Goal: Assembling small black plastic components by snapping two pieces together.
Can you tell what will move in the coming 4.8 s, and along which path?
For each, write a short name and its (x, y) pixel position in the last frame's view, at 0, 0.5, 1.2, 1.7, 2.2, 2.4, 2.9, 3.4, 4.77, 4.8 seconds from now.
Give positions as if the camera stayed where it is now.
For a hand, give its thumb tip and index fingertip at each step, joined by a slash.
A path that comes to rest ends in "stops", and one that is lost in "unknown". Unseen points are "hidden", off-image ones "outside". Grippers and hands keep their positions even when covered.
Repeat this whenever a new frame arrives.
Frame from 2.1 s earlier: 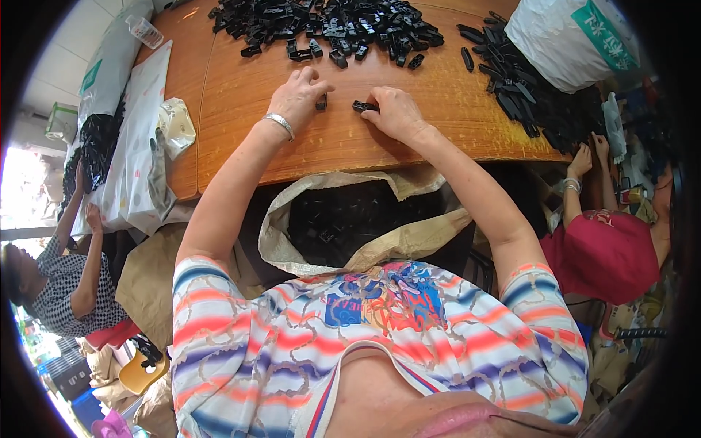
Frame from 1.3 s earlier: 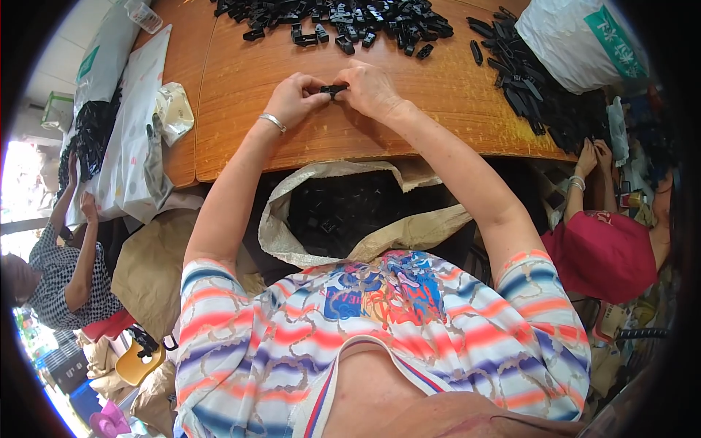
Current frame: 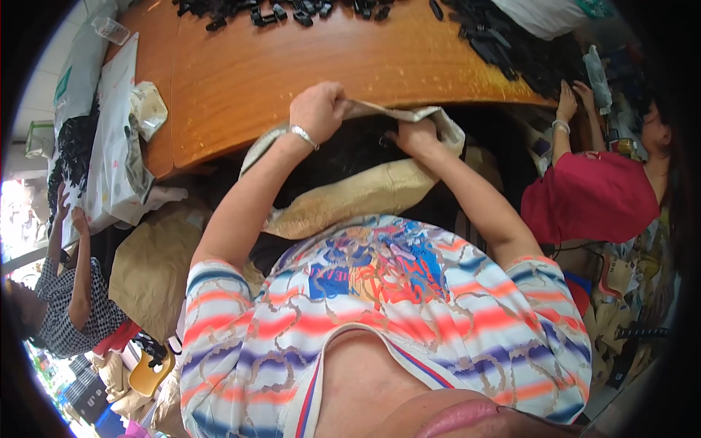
woven beige sack: (356, 170) (336, 176) (344, 175) stops
black plastic slotted piece: hidden hidden (286, 45) (288, 51) (314, 66) (316, 66) (309, 68) (317, 69) hidden hidden
black plastic clip piece: hidden hidden (331, 32) (347, 58) (349, 57) (350, 52) (320, 61) (323, 67) hidden hidden
black plastic clip piece: (303, 19) (303, 19) (303, 19) (303, 19) (303, 19) (303, 19) (303, 19) (303, 19) (362, 34) (356, 36)
left hand: (348, 103)/(340, 102) (306, 60)/(303, 54) (293, 52)/(281, 49) (278, 54)/(286, 40) (305, 74)/(301, 55) (308, 74)/(306, 61) (308, 74)/(304, 65) (311, 66)/(304, 67) (314, 60)/(319, 41) (314, 60)/(318, 38)
right hand: (386, 136)/(396, 114) (382, 129)/(382, 115) (332, 32)/(333, 23) (336, 41)/(346, 56) (351, 56)/(359, 48) (351, 57)/(354, 49) (319, 66)/(318, 57) (319, 71)/(318, 60) (362, 40)/(367, 33) (355, 44)/(361, 36)

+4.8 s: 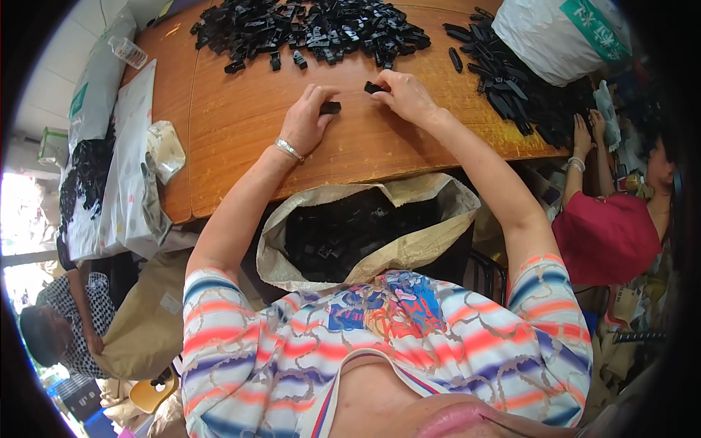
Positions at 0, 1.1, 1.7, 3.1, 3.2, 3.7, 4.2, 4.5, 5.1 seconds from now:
black plastic clip piece: (375, 88) (332, 101) hidden hidden hidden hidden hidden hidden hidden
black plastic slotted piece: (299, 59) (299, 59) hidden (342, 122) (342, 122) (337, 124) (356, 122) (395, 218) hidden
black plastic clip piece: hidden hidden hidden (395, 97) (394, 95) (349, 118) (362, 119) (403, 214) hidden
black plastic slotted piece: (275, 61) (275, 61) (275, 61) (275, 61) (275, 61) (275, 61) (275, 61) (272, 64) (293, 52)
left hand: (331, 113)/(336, 91) (319, 102)/(316, 101) (312, 58)/(303, 52) (334, 131)/(329, 112) (334, 130)/(328, 114) (338, 130)/(332, 118) (346, 119)/(335, 117) (286, 70)/(274, 64) (290, 45)/(284, 38)
right hand: (373, 95)/(379, 86) (328, 110)/(328, 101) (402, 246)/(398, 232) (394, 96)/(397, 89) (391, 100)/(395, 91) (347, 124)/(348, 111) (356, 127)/(360, 116) (407, 221)/(405, 207) (399, 81)/(396, 77)

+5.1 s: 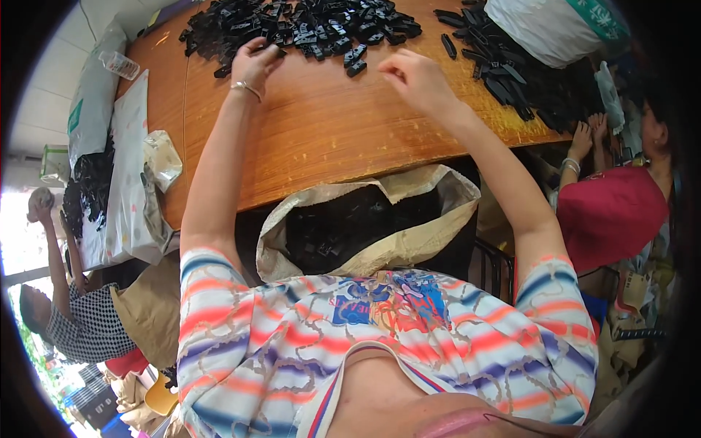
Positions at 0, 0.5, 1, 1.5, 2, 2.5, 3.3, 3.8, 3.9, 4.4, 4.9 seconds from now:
black plastic slotted piece: (278, 53) (329, 111) (330, 111) (324, 112) (327, 114) (375, 218) hidden hidden hidden hidden hidden
black plastic clip piece: (356, 68) (353, 75) (362, 105) (339, 103) (338, 108) (385, 215) hidden hidden hidden hidden hidden
black plastic slotted piece: hidden hidden hidden hidden hidden hidden (329, 96) (337, 99) (338, 100) (337, 100) (351, 97)
black plastic clip piece: hidden hidden hidden hidden hidden hidden (332, 70) (355, 79) (358, 86) (344, 96) (359, 94)
left hand: (276, 45)/(270, 39) (327, 118)/(324, 102) (324, 117)/(320, 102) (324, 117)/(319, 104) (324, 111)/(321, 107) (309, 65)/(308, 46) (321, 101)/(320, 89) (332, 103)/(325, 97) (331, 105)/(324, 98) (333, 88)/(337, 101) (344, 107)/(342, 87)
right hand: (388, 73)/(384, 69) (357, 76)/(349, 68) (362, 104)/(364, 96) (338, 109)/(338, 96) (336, 115)/(332, 102) (391, 223)/(388, 208) (336, 69)/(334, 63) (360, 79)/(362, 75) (362, 82)/(362, 78) (353, 97)/(337, 85) (353, 101)/(352, 89)

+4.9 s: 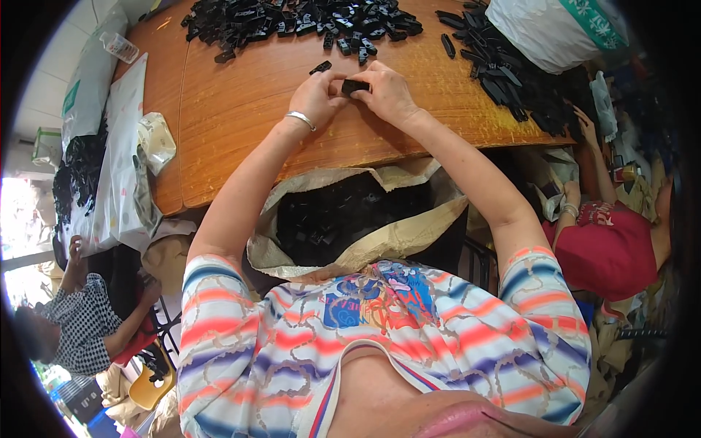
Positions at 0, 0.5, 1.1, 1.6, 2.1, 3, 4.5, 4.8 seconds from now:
black plastic slotted piece: (350, 88) (357, 89) (355, 98) (359, 109) hidden hidden hidden hidden
black plastic clip piece: (359, 85) (363, 86) (359, 98) (364, 109) hidden hidden hidden hidden
black plastic clip piece: (321, 68) (321, 68) (321, 68) (321, 68) (321, 68) (320, 75) (371, 107) (370, 106)
bunch of black plastic pieces: hidden hidden hidden hidden hidden (305, 27) (300, 65) (300, 65)
left hand: (343, 97)/(343, 78) (349, 84)/(340, 85) (353, 97)/(340, 94) (356, 103)/(352, 102) (264, 70)/(257, 65) (317, 33)/(312, 18) (321, 99)/(329, 91) (341, 91)/(341, 80)
right hand: (353, 92)/(352, 80) (356, 96)/(355, 81) (361, 103)/(356, 84) (359, 116)/(360, 102) (370, 227)/(367, 211) (326, 79)/(321, 67) (369, 110)/(376, 101) (368, 110)/(376, 101)

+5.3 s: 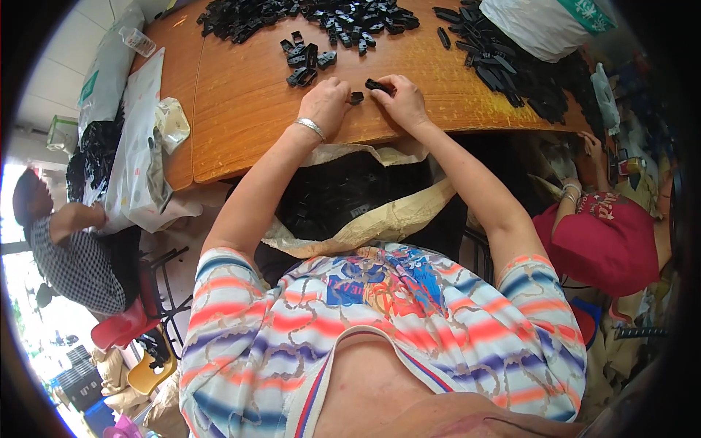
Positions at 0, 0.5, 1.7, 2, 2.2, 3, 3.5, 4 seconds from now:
black plastic clip piece: (378, 85) (353, 94) hidden hidden hidden hidden hidden hidden
black plastic slotted piece: hidden hidden (315, 77) (326, 88) (333, 97) (338, 100) (334, 100) (340, 102)
black plastic clip piece: hidden hidden hidden hidden hidden (370, 83) (343, 95) (345, 99)
left hand: (348, 104)/(342, 94) (339, 109)/(333, 98) (315, 89)/(308, 86) (345, 106)/(332, 102) (328, 101)/(330, 86) (329, 108)/(324, 96) (331, 108)/(325, 99) (335, 98)/(326, 99)
right hand: (372, 89)/(379, 83) (350, 101)/(352, 90) (345, 173)/(347, 166) (362, 54)/(364, 51) (352, 52)/(361, 36) (373, 86)/(373, 79) (347, 99)/(345, 90) (348, 101)/(342, 95)

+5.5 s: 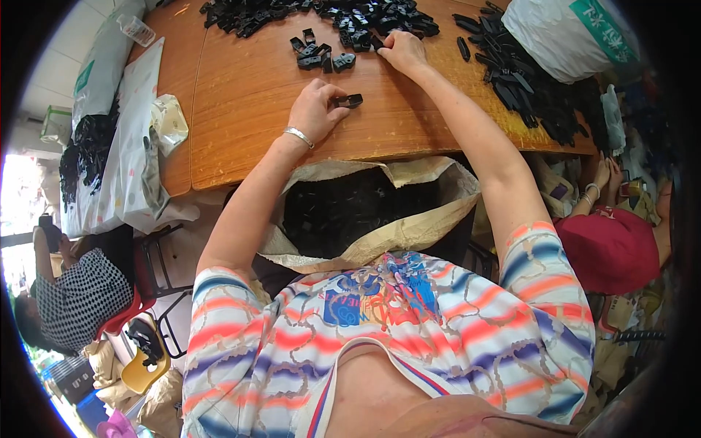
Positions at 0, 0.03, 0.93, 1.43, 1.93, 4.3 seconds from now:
black plastic slotted piece: (347, 101) (348, 101) (349, 105) (370, 184) hidden hidden
black plastic clip piece: (377, 44) (378, 46) (355, 100) (377, 183) hidden hidden
left hand: (347, 109)/(342, 96) (346, 110)/(341, 96) (341, 99)/(332, 96) (287, 50)/(294, 42) (40, 281)/(30, 206) (49, 317)/(41, 299)
right hand: (379, 48)/(388, 44) (379, 49)/(389, 45) (355, 106)/(349, 95) (379, 192)/(372, 175) (613, 192)/(615, 137) (628, 134)/(631, 89)

